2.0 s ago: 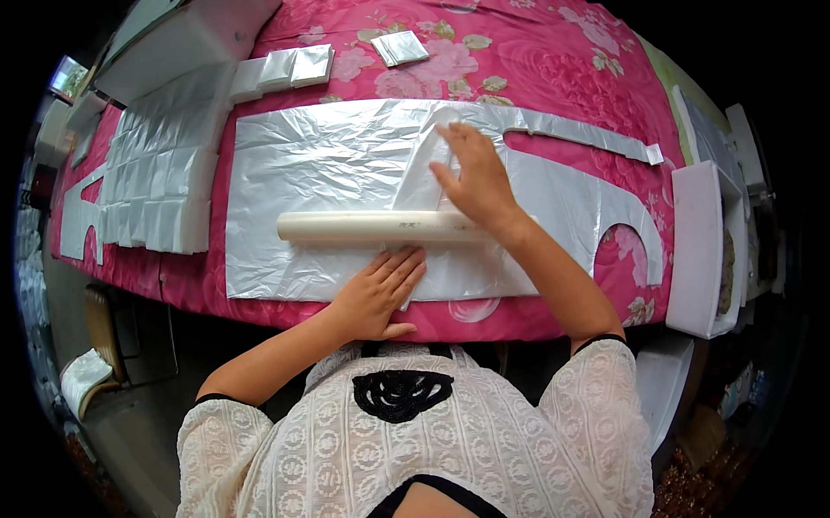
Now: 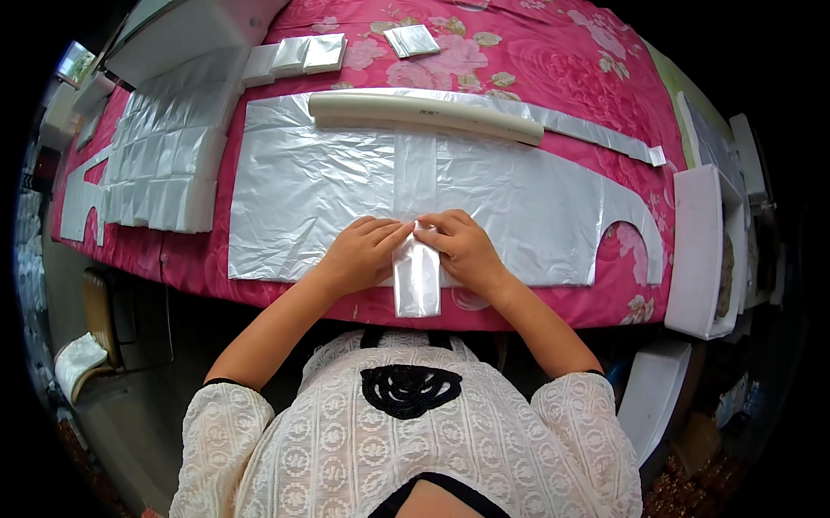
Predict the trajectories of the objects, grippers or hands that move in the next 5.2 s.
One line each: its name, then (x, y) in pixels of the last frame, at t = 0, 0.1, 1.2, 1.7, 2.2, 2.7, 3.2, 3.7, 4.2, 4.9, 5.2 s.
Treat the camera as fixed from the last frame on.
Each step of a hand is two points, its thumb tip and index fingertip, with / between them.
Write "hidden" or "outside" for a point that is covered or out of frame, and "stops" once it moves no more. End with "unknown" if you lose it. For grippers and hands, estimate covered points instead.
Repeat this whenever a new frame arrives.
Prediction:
white plastic pipe roller: (428, 113) (428, 113) (428, 113) (428, 113) (428, 113) (428, 113) (428, 113) (428, 113) (428, 113) (405, 121) (433, 137)
folded white plastic apron: (416, 227) (416, 227) (416, 195) (419, 177) (416, 219) (403, 199) (412, 209) (381, 291) (427, 141) (416, 43) (416, 43)
left hand: (393, 258)/(412, 227) (392, 255)/(411, 224) (419, 230)/(414, 182) (405, 229)/(416, 200) (398, 247)/(397, 211) (410, 226)/(381, 167) (439, 253)/(411, 181) (377, 299)/(395, 270) (351, 260)/(362, 245) (372, 274)/(379, 251) (426, 254)/(423, 207)
right hand: (434, 243)/(416, 231) (437, 241)/(422, 230) (433, 205)/(422, 171) (441, 201)/(423, 185) (431, 220)/(425, 217) (418, 207)/(429, 218) (445, 230)/(458, 205) (417, 259)/(412, 242) (445, 140)/(447, 140) (449, 113)/(443, 83) (500, 202)/(497, 167)

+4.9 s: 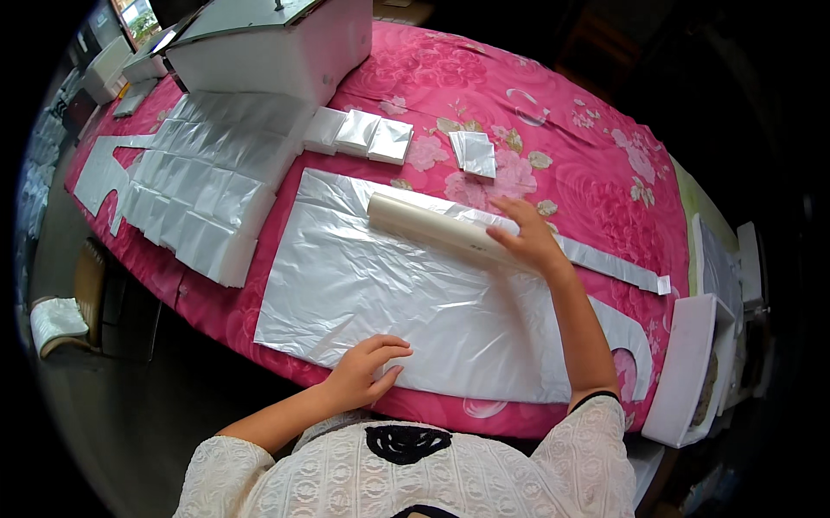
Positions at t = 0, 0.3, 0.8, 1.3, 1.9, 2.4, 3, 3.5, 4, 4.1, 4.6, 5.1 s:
white plastic pipe roller: (456, 234) (478, 256) (502, 325) (521, 333) (509, 330) (518, 338) (517, 336) (517, 336) (517, 336) (522, 338) (390, 315) (295, 272)
thin white plastic apron: (428, 291) (428, 291) (428, 291) (462, 292) (402, 277) (424, 292) (437, 293) (446, 295) (430, 303) (429, 300) (361, 296) (294, 255)
left hand: (398, 371)/(410, 354) (449, 362)/(456, 321) (492, 381)/(508, 330) (510, 374)/(520, 339) (351, 259)/(351, 261) (432, 297)/(447, 274) (489, 350)/(498, 310) (488, 351)/(497, 312) (427, 406)/(449, 370) (397, 407)/(416, 374) (294, 374)/(291, 342) (297, 376)/(265, 342)
right hand: (495, 233)/(497, 201) (521, 323)/(527, 292) (593, 334)/(603, 315) (574, 346)/(583, 348) (476, 419)/(494, 421) (484, 426)/(494, 431) (545, 246)/(532, 254) (542, 230)/(530, 207) (443, 364)/(445, 326) (506, 372)/(515, 335) (334, 403)/(309, 377) (265, 280)/(255, 242)

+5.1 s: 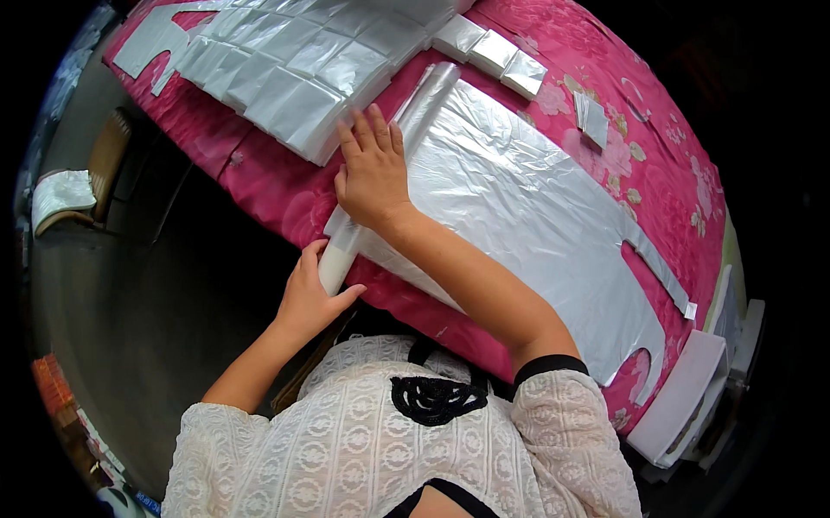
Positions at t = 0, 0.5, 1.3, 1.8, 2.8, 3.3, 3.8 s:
white plastic pipe roller: (383, 168) (494, 196) (469, 277) (449, 285) (519, 290) (562, 282) (523, 290)
thin white plastic apron: (393, 149) (516, 181) (505, 268) (521, 261) (536, 257) (523, 268) (524, 261)
left hand: (353, 286)/(324, 240) (439, 340)/(444, 302) (422, 348)/(414, 332) (369, 363)/(381, 345) (468, 355)/(505, 317) (466, 371)/(500, 330) (466, 366)/(501, 328)
right hand: (348, 169)/(351, 123) (504, 173)/(501, 147) (587, 213)/(580, 211) (600, 219)/(595, 218) (592, 202)/(592, 196) (563, 305)/(582, 278) (536, 303)/(535, 278)

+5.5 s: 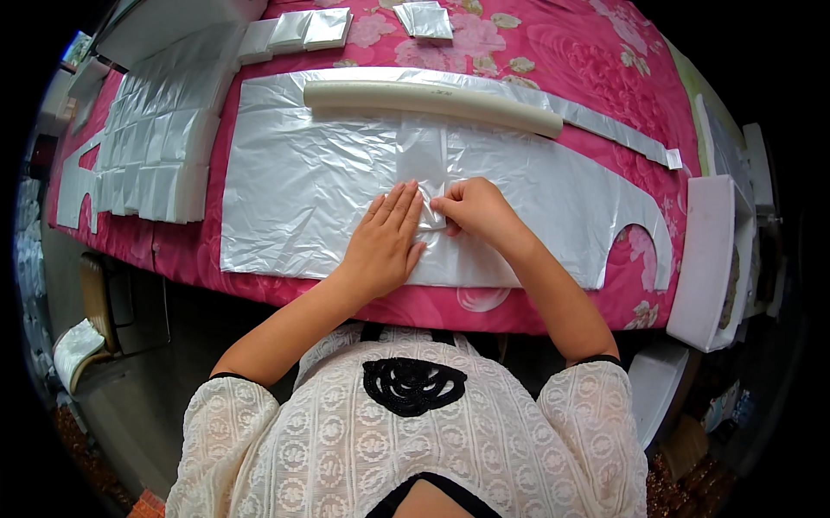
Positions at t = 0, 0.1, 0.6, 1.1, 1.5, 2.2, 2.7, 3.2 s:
thin white plastic apron: (423, 188) (423, 188) (427, 182) (432, 233) (432, 234) (441, 200) (423, 196) hidden
left hand: (417, 243)/(418, 194) (413, 242)/(418, 190) (398, 229)/(422, 202) (399, 262)/(428, 239) (402, 260)/(427, 226) (459, 239)/(444, 169) (431, 243)/(410, 182) (338, 320)/(343, 318)
right hand: (432, 207)/(442, 213) (438, 203)/(446, 173) (452, 210)/(433, 191) (453, 248)/(445, 233) (455, 247)/(448, 233) (451, 202)/(458, 227) (430, 209)/(438, 168) (327, 316)/(311, 287)

